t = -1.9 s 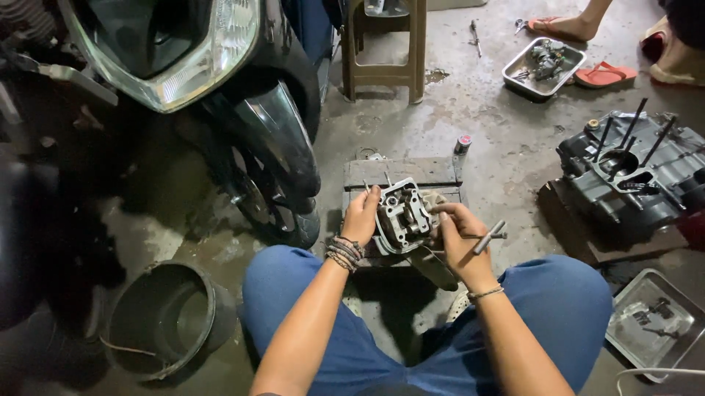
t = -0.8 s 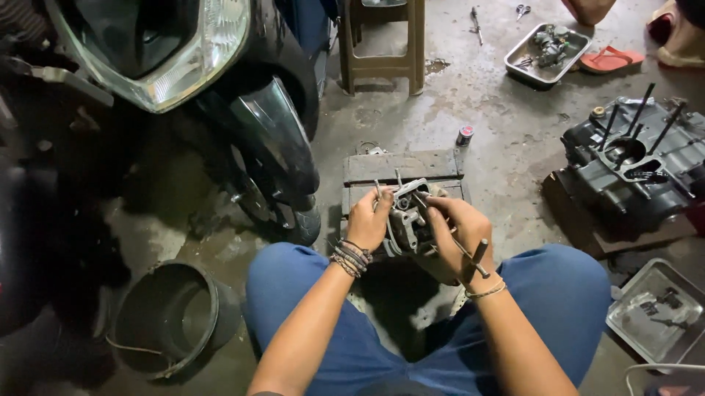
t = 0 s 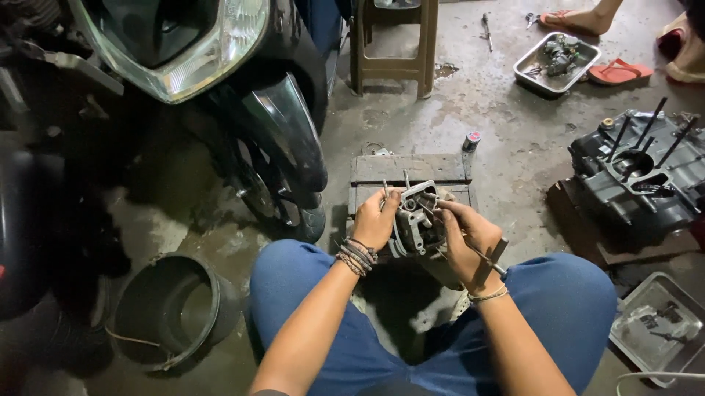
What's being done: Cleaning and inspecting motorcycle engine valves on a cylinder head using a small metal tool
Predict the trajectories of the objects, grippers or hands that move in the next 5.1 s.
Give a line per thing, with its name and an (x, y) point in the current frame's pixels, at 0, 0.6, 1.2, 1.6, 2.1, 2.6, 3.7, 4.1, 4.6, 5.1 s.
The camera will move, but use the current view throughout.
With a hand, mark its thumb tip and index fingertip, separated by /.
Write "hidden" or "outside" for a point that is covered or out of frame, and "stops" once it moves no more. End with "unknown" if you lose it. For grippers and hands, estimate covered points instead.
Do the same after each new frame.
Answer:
metal T-handle tool with thin rod: (476, 251) (478, 252) (480, 253) (474, 252) (470, 254) (461, 260) (466, 256) (455, 252) (462, 238) (459, 250)
left hand: (398, 193)/(401, 196) (396, 192)/(400, 195) (393, 191)/(398, 196) (396, 193)/(399, 196) (393, 192)/(397, 199) (395, 192)/(399, 198) (396, 193)/(398, 197) (390, 192)/(394, 200) (376, 190)/(396, 191) (377, 189)/(398, 193)
right hand: (448, 209)/(438, 201) (447, 211)/(440, 204) (447, 210)/(441, 202) (442, 208)/(434, 202) (438, 210)/(432, 203) (429, 214)/(423, 206) (433, 212)/(427, 203) (423, 227)/(416, 217) (429, 212)/(417, 203) (420, 218)/(410, 209)

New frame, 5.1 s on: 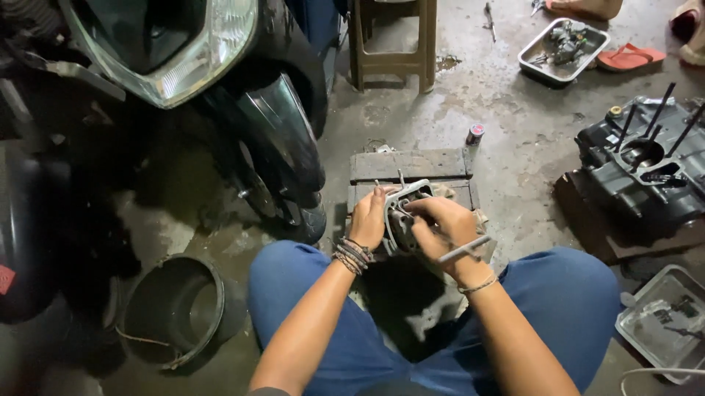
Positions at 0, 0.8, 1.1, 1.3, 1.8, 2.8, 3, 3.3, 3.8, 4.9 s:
metal engine cylinder head: (405, 218) (412, 220) (413, 222) (412, 221) (414, 219) (410, 222) (409, 222) (414, 218) (418, 209) (413, 208)
metal T-handle tool with thin rod: (458, 247) (486, 226) (478, 230) (471, 242) (467, 251) (485, 238) (476, 243) (476, 264) (445, 286) (429, 296)
left hand: (375, 188)/(397, 190) (388, 191)/(400, 198) (392, 195)/(403, 196) (388, 189)/(395, 190) (388, 192)/(401, 193) (383, 192)/(399, 193) (384, 191)/(400, 192) (383, 188)/(397, 192) (391, 189)/(399, 201) (381, 186)/(396, 195)
right hand: (418, 216)/(407, 207) (439, 191)/(430, 189) (429, 198)/(422, 202) (421, 207)/(418, 208) (421, 213)/(416, 215) (431, 202)/(421, 213) (428, 204)/(420, 212) (428, 218)/(420, 228) (406, 230)/(402, 228) (391, 242)/(386, 233)

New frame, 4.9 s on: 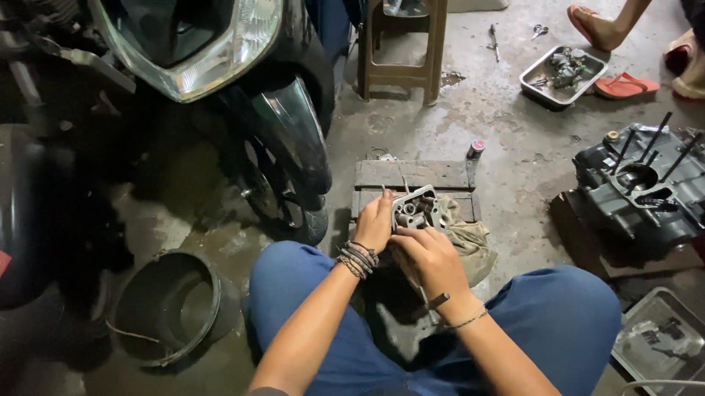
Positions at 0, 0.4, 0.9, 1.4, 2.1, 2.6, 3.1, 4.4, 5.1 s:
metal T-handle tool with thin rod: (431, 300) (436, 303) (434, 306) (437, 308) (440, 314) (425, 307) (470, 298) (462, 294) (491, 295)
right hand: (396, 245)/(391, 237) (405, 252)/(397, 243) (405, 255)/(396, 249) (408, 261)/(399, 250) (412, 269)/(403, 263) (400, 254)/(389, 248) (426, 273)/(421, 263) (420, 263)/(419, 253) (444, 263)/(446, 257)

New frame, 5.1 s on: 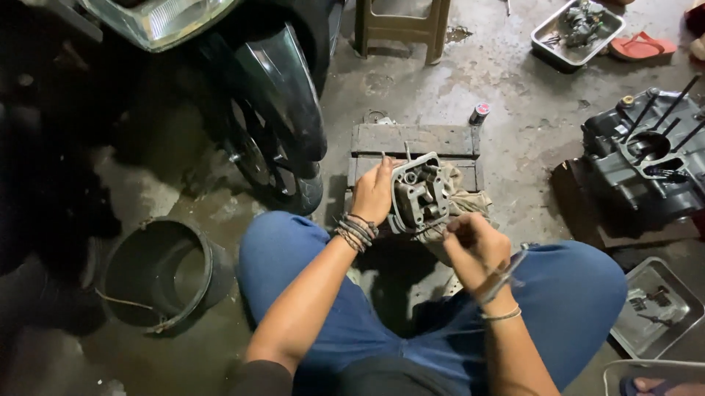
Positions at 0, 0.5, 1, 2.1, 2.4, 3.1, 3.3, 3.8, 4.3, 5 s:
metal T-handle tool with thin rod: (496, 272) (493, 259) (467, 272) (488, 251) (491, 253) (479, 271) (462, 275) (460, 283) (481, 278) (471, 275)
right hand: (448, 237)/(450, 231) (438, 232)/(438, 226) (433, 237)/(430, 230) (438, 229)/(432, 220) (435, 229)/(431, 220) (432, 236)/(427, 227) (420, 236)/(416, 227) (430, 244)/(430, 234) (439, 238)/(435, 233) (437, 238)/(435, 229)

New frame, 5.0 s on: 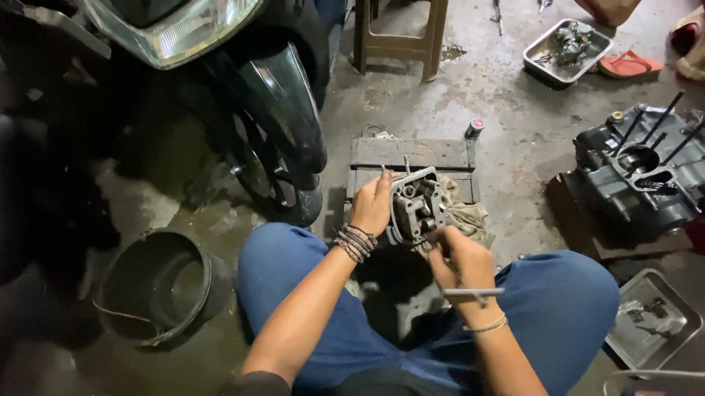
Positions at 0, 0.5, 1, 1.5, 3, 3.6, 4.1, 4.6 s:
metal T-handle tool with thin rod: (468, 287) (485, 271) (478, 274) (476, 271) (480, 268) (467, 269) (460, 272) (472, 269)
left hand: (386, 171)/(397, 179) (381, 168)/(403, 176) (377, 168)/(398, 176) (376, 165)/(397, 174) (376, 167)/(397, 173) (382, 172)/(399, 177) (382, 167)/(399, 172) (372, 166)/(394, 174)
right hand: (435, 251)/(433, 242) (446, 241)/(440, 234) (438, 237)/(434, 230) (428, 236)/(422, 228) (430, 240)/(427, 234) stops

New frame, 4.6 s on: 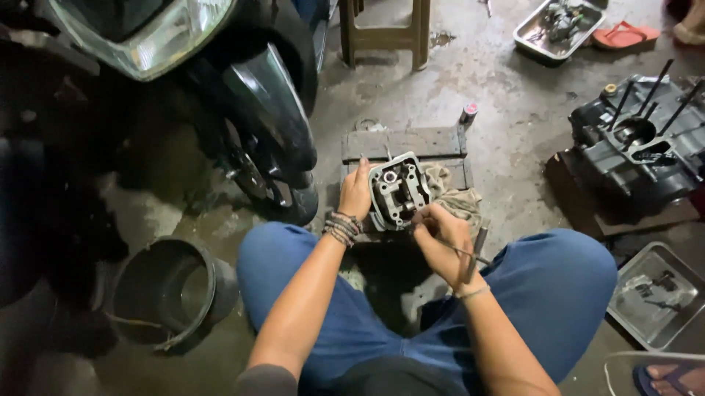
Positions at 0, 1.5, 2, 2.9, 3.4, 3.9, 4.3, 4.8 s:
metal T-handle tool with thin rod: (466, 253) (457, 257) (452, 262) (448, 253) (456, 247) (446, 232) stops
right hand: (420, 230)/(415, 224) (419, 224)/(410, 219) (413, 230)/(405, 225) (413, 210)/(404, 203) (417, 201)/(416, 183) (415, 197)/(410, 184) (415, 196)/(410, 189) (420, 198)/(412, 188)

